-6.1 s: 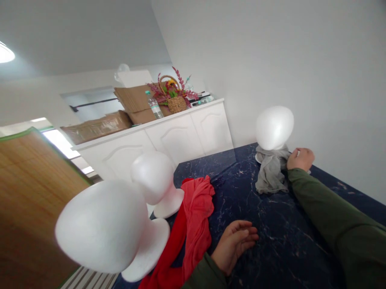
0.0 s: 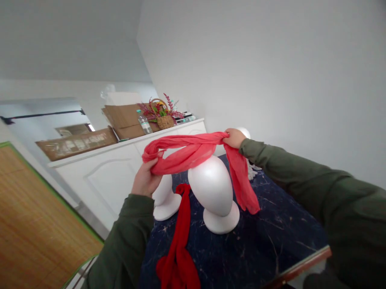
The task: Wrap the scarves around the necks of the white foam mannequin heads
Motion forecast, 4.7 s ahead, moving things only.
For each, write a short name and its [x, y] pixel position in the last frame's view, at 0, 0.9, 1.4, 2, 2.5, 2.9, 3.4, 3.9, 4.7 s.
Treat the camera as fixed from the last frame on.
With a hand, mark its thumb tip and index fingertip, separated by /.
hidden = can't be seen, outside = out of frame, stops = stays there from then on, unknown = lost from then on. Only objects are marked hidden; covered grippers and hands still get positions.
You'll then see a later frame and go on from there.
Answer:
coral pink scarf: [196, 149] [185, 200] [194, 220] [227, 240] [226, 247] [218, 239] [217, 239] [218, 239] [212, 235]
left hand: [160, 163]/[159, 153] [177, 195]/[183, 189] [195, 213]/[197, 205] [205, 220]/[208, 211] [205, 219]/[204, 204] [202, 212]/[206, 204] [212, 233]/[218, 221] [210, 228]/[214, 215] [203, 226]/[208, 218]

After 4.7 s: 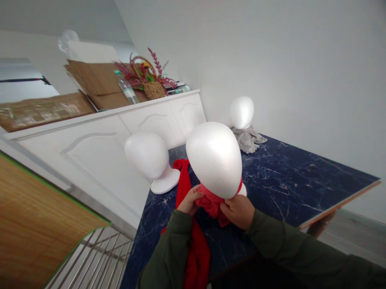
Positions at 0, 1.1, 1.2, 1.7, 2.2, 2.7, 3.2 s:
coral pink scarf: [213, 204] [209, 195] [210, 197] [229, 168] [243, 148] [243, 153] [243, 158]
deep red scarf: [198, 247] [198, 247] [198, 247] [198, 247] [198, 247] [198, 247] [197, 185]
white foam mannequin head: [215, 161] [204, 159] [199, 163] [246, 132] [275, 111] [254, 120] hidden
left hand: [207, 194]/[211, 187] [206, 193]/[206, 182] [207, 193]/[209, 183] [225, 170]/[227, 167] [258, 152]/[255, 152] [261, 170]/[258, 174] [188, 194]/[183, 196]
right hand: [221, 203]/[226, 210] [236, 182]/[240, 171] [240, 176]/[238, 175] [260, 158]/[253, 158] [277, 139]/[271, 139] [273, 135]/[270, 139] unknown

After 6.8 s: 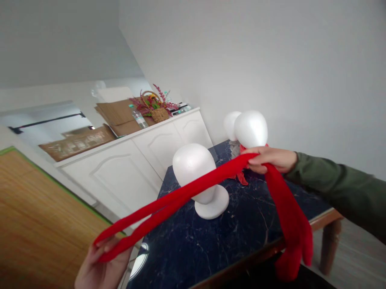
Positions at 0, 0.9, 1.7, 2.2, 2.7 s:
deep red scarf: [214, 178] [239, 200] [224, 222] [221, 220] [210, 206]
right hand: [248, 161]/[244, 164] [234, 192]/[228, 179] [218, 204]/[213, 200] [222, 192]/[231, 195] [208, 226]/[217, 224]

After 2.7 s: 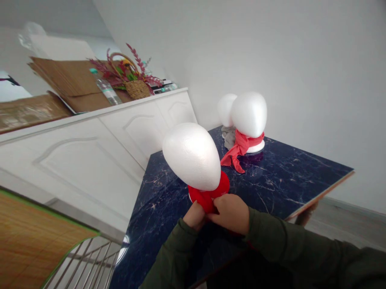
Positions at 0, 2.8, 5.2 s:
deep red scarf: [209, 195] hidden [290, 174]

